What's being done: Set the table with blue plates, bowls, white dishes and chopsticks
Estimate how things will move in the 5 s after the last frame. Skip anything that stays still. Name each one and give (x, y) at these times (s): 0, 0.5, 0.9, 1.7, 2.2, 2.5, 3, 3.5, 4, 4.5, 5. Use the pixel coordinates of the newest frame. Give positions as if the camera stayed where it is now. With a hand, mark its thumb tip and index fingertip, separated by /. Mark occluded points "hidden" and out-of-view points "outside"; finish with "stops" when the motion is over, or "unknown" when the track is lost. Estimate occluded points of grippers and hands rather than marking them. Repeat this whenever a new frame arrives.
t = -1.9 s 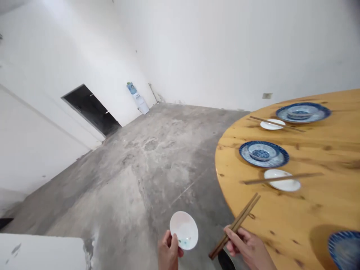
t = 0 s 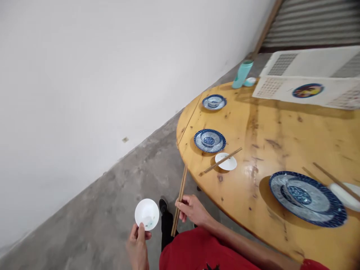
small white dish: (147, 214) (139, 154) (155, 130) (204, 107) (210, 106) (211, 104) (210, 101) stops
pair of wooden chopsticks: (179, 200) (166, 165) (171, 138) (196, 124) (196, 116) (202, 112) (203, 112) (203, 114) (206, 114) (211, 112) (212, 113)
left hand: (143, 220)/(146, 226) (137, 157)/(136, 164) (152, 134)/(149, 139) (200, 110)/(197, 111) (207, 110)/(204, 110) (210, 108)/(206, 109) (209, 98)/(204, 105) (209, 95)/(206, 102) (199, 101)/(195, 108) (198, 108)/(195, 110) (200, 108)/(197, 111)
right hand: (174, 205)/(177, 209) (158, 161)/(159, 167) (165, 135)/(165, 140) (191, 111)/(189, 119) (195, 103)/(192, 112) (202, 99)/(197, 108) (203, 100)/(198, 108) (203, 102)/(198, 110) (205, 105)/(202, 109) (206, 104)/(204, 107) (202, 113)/(200, 112)

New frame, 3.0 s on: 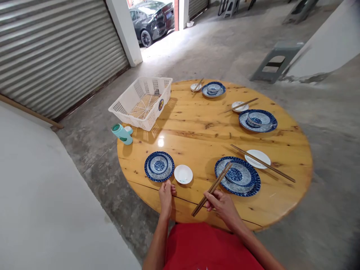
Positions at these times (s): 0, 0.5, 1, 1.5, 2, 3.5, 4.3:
pair of wooden chopsticks: (212, 189) (214, 188) (199, 182) (187, 175) (185, 173) (186, 177) (186, 180)
left hand: (170, 177)/(171, 184) (162, 177)/(165, 181) (186, 195)/(189, 202) (185, 196)/(187, 202) (185, 191)/(186, 197) (185, 198)/(184, 204) (157, 195)/(160, 198)
right hand: (202, 189)/(206, 198) (203, 190)/(207, 198) (192, 184)/(195, 189) (181, 182)/(184, 186) (189, 188)/(189, 192) (190, 184)/(192, 190) (202, 189)/(202, 195)

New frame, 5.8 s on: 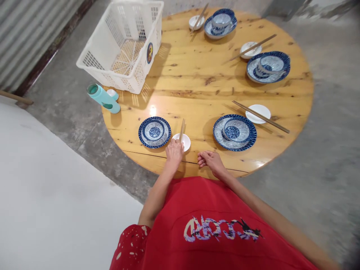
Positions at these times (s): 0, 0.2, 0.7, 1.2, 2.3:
pair of wooden chopsticks: (181, 138) (181, 138) (180, 138) (179, 146) (179, 146)
left hand: (181, 143)/(177, 143) (181, 143)/(177, 143) (181, 143)/(177, 143) (173, 148)/(172, 151) (151, 162)/(154, 171)
right hand: (197, 153)/(199, 156) (197, 153)/(199, 156) (197, 153)/(199, 157) (197, 156)/(197, 158) (194, 162)/(195, 162)

